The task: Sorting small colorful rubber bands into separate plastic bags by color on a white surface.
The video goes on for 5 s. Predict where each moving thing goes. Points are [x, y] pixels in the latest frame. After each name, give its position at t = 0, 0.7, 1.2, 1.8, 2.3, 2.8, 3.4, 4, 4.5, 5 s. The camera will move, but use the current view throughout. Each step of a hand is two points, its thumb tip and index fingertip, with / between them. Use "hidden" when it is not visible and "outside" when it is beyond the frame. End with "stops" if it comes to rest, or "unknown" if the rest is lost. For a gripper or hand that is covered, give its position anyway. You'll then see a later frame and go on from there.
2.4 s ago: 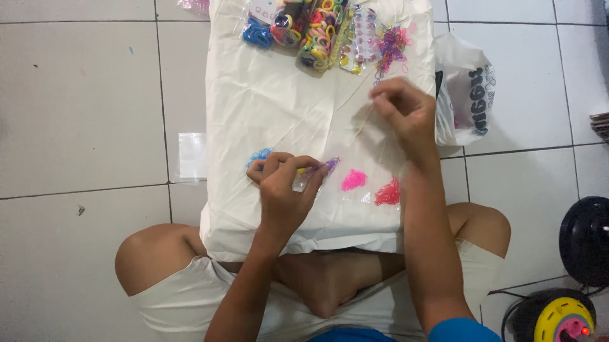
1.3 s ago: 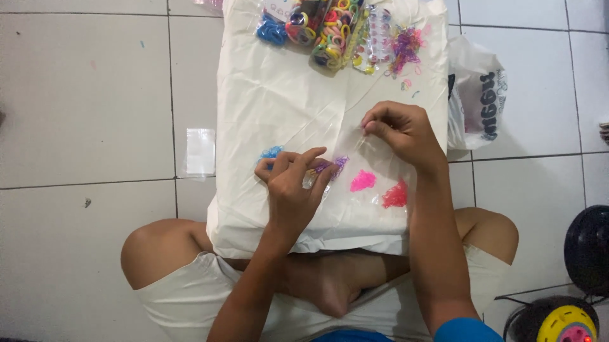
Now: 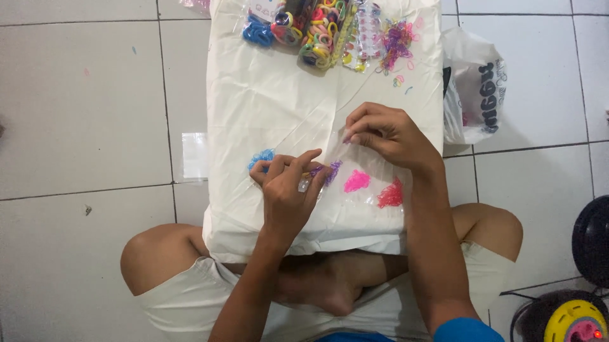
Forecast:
clear bag of purple rubber bands: [330, 171] [316, 156] [307, 153] [294, 139] [289, 139] stops
small blue rubber band: [408, 90] [408, 90] hidden hidden hidden hidden hidden [386, 93] stops
left hand: [328, 166]/[320, 150] [314, 154]/[302, 143] [305, 151]/[288, 147] [304, 145]/[290, 128] [298, 147]/[274, 120] [282, 144]/[260, 123] [259, 153]/[225, 135] stops
right hand: [348, 139]/[346, 142] [416, 94]/[414, 83] [407, 87]/[403, 87] [395, 92]/[398, 87] [393, 88]/[393, 88] [394, 85]/[393, 86] [389, 90]/[394, 88] [387, 95]/[394, 91] [387, 95]/[390, 87] [385, 95]/[385, 94]

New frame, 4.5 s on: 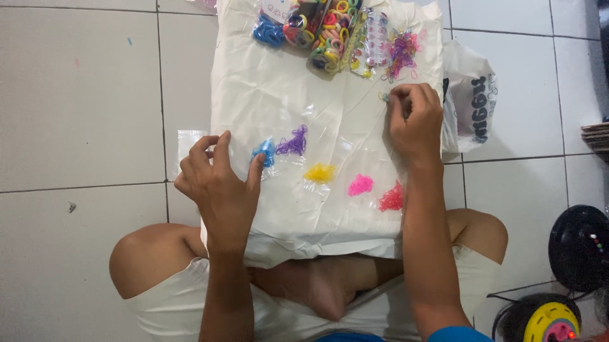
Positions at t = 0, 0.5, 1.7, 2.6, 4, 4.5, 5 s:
clear bag of blue rubber bands: [264, 153] [264, 153] [322, 168] [286, 151] [261, 155] stops
small blue rubber band: [386, 98] [387, 101] [349, 147] hidden hidden hidden hidden
left hand: [261, 153]/[229, 134] [260, 154]/[230, 135] [315, 165]/[311, 153] [283, 156]/[268, 136] [264, 150]/[242, 127] [265, 150]/[242, 127] [276, 147]/[254, 128]
right hand: [390, 101]/[394, 93] [388, 100]/[388, 99] [355, 144]/[351, 148] [405, 114]/[398, 92] [397, 76]/[398, 75] [394, 85]/[391, 73] [383, 95]/[383, 95]

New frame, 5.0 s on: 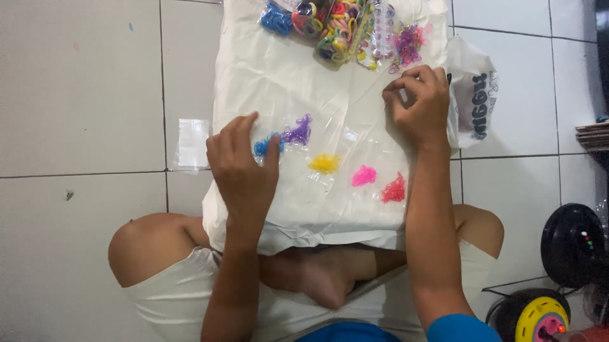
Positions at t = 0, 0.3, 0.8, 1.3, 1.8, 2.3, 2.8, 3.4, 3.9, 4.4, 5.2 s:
clear bag of yellow rubber bands: [324, 163] [324, 163] [324, 165] [317, 157] [325, 156] [329, 151] stops
small yellow rubber band: [383, 93] [361, 105] [343, 128] hidden hidden hidden hidden hidden hidden hidden hidden
left hand: [280, 137]/[260, 116] [332, 175]/[315, 140] [333, 175]/[315, 139] [324, 162]/[313, 147] [335, 163]/[317, 134] [336, 161]/[318, 134] stops
right hand: [386, 89]/[386, 88] [365, 100]/[368, 103] [343, 124]/[348, 123] [401, 84]/[396, 72] [419, 84]/[414, 73] [408, 83]/[411, 79] [448, 65]/[441, 46] [430, 46]/[429, 38] [427, 43]/[428, 36] [430, 66]/[431, 66] [422, 70]/[423, 70]

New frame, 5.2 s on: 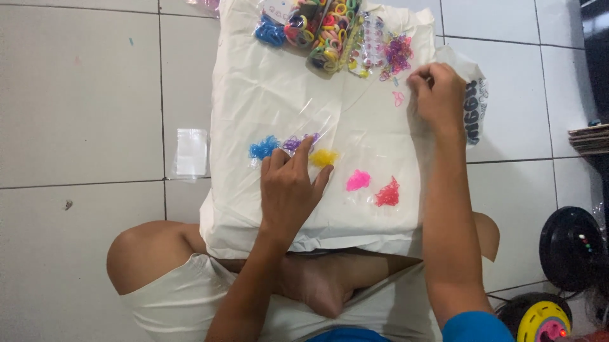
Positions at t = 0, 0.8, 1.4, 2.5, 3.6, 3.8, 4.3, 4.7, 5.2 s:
clear bag of pink rubber bands: [358, 180] [358, 180] [358, 180] [358, 180] [357, 178] [357, 177] [356, 173] [366, 182] [375, 193]
small bunch of light pink rubber bands: [398, 98] [398, 98] [398, 98] [395, 98] [370, 146] [364, 150] hidden hidden hidden
left hand: [330, 166]/[310, 140] [325, 166]/[306, 138] [325, 166]/[307, 137] [329, 163]/[308, 139] [361, 184]/[341, 164] [360, 184]/[343, 165] [358, 180]/[346, 164] [357, 181]/[347, 158] [362, 192]/[353, 161]
right hand: [414, 79]/[415, 79] [414, 56]/[414, 49] [414, 68]/[413, 66] [395, 95]/[397, 94] [372, 148]/[372, 145] [370, 157]/[370, 148] [376, 156]/[373, 156] [386, 151]/[383, 158] [404, 152]/[398, 162]

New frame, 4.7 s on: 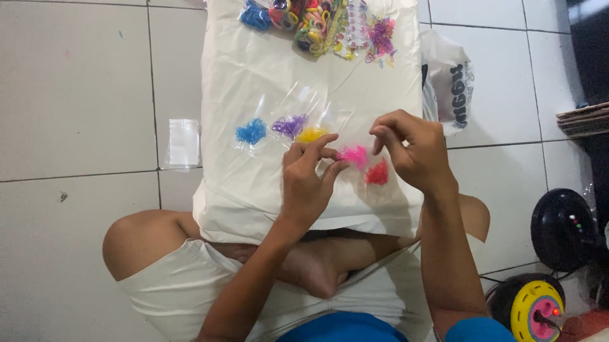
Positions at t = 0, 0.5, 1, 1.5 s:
clear bag of pink rubber bands: [355, 156] [364, 164] [353, 168] [349, 167]
left hand: [347, 159]/[337, 137] [352, 169]/[342, 138] [354, 179]/[351, 150] [352, 180]/[353, 151]
right hand: [374, 126]/[372, 134] [390, 125]/[386, 136] [388, 162]/[376, 149] [390, 182]/[356, 171]

